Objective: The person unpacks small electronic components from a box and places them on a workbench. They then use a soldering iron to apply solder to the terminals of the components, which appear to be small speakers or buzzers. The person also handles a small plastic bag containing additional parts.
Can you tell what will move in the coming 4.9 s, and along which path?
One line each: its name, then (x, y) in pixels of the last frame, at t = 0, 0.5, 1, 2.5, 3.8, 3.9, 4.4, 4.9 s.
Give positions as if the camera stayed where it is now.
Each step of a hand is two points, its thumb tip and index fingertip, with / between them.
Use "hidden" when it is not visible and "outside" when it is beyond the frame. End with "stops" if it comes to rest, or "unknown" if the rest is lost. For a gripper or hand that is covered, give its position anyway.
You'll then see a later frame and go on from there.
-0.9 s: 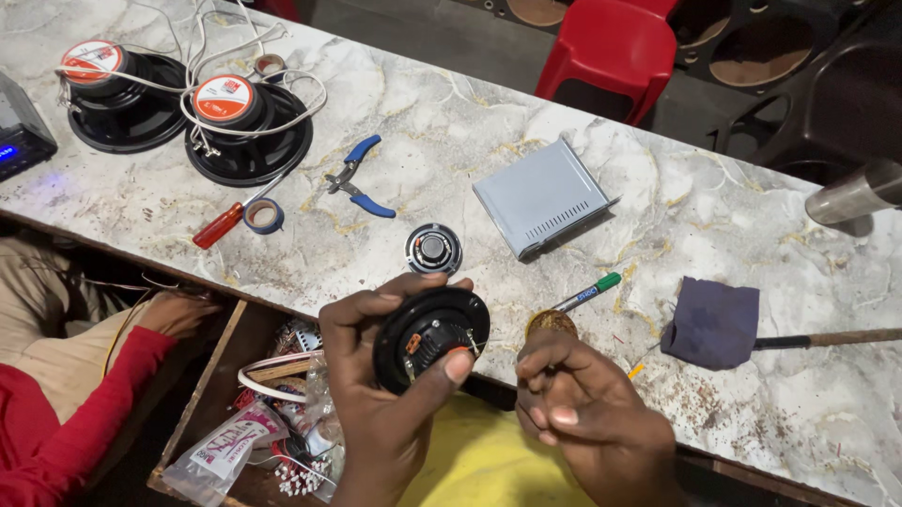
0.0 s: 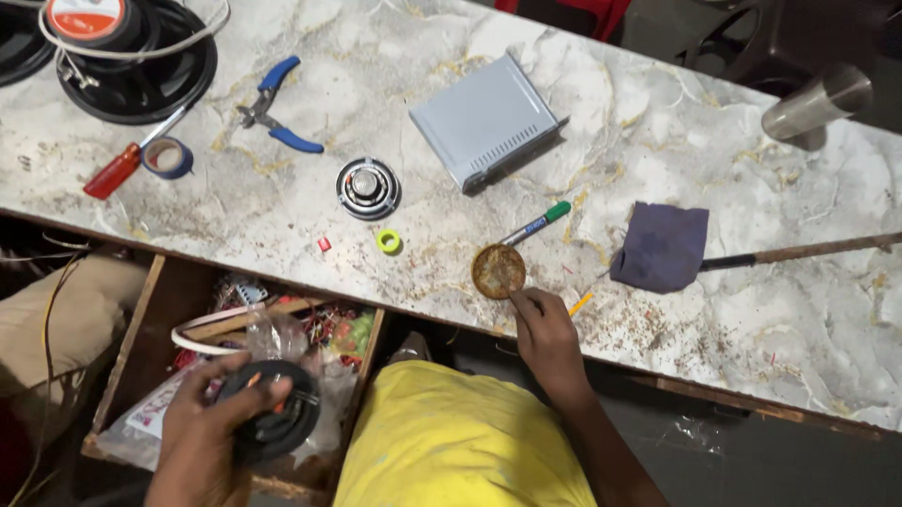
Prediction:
small black round speaker: (268, 408) outside outside hidden (397, 362) (397, 363) (370, 291) (360, 302)
yellow-handled soldering iron: hidden hidden (268, 489) (505, 174) (539, 231) (539, 232) (547, 221) (577, 234)
lime green solder spool: (389, 242) (389, 242) (389, 242) (378, 246) (428, 301) (429, 302) (389, 262) (376, 259)
left hand: (273, 387)/(245, 356) outside outside/(298, 481) (390, 290)/(382, 249) (415, 382)/(414, 316) (416, 381)/(416, 316) (396, 298)/(381, 262) (370, 285)/(368, 258)
right hand: (517, 311)/(516, 292) (513, 299)/(516, 290) (481, 323)/(495, 321) (552, 223)/(567, 208) (579, 193)/(570, 211) (580, 193)/(570, 211) (592, 193)/(577, 208) (629, 200)/(615, 216)

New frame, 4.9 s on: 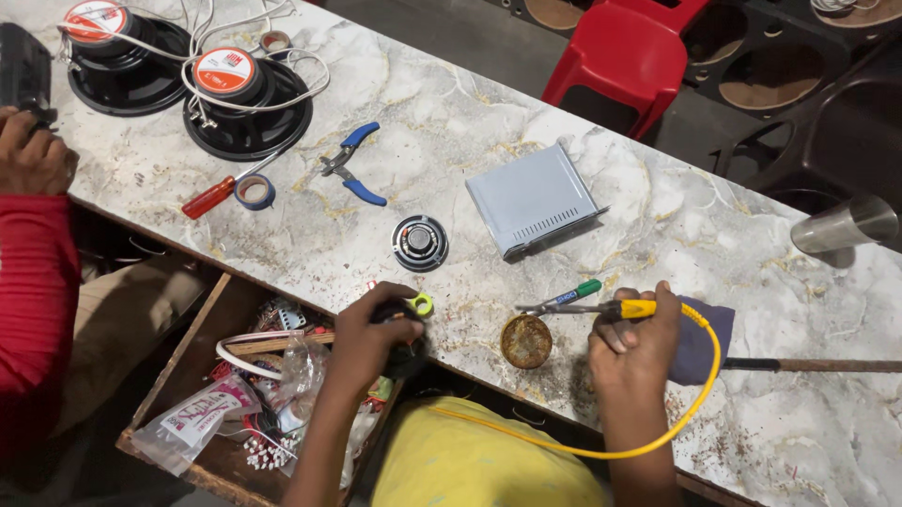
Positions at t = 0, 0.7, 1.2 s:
small black round speaker: (400, 342) (441, 372) (455, 378)
yellow-handled soldering iron: (613, 308) (586, 330) (599, 336)
left hand: (413, 328)/(414, 303) (437, 340)/(446, 327) (455, 342)/(462, 334)
right hand: (668, 283)/(652, 297) (649, 286)/(629, 304) (666, 295)/(646, 313)

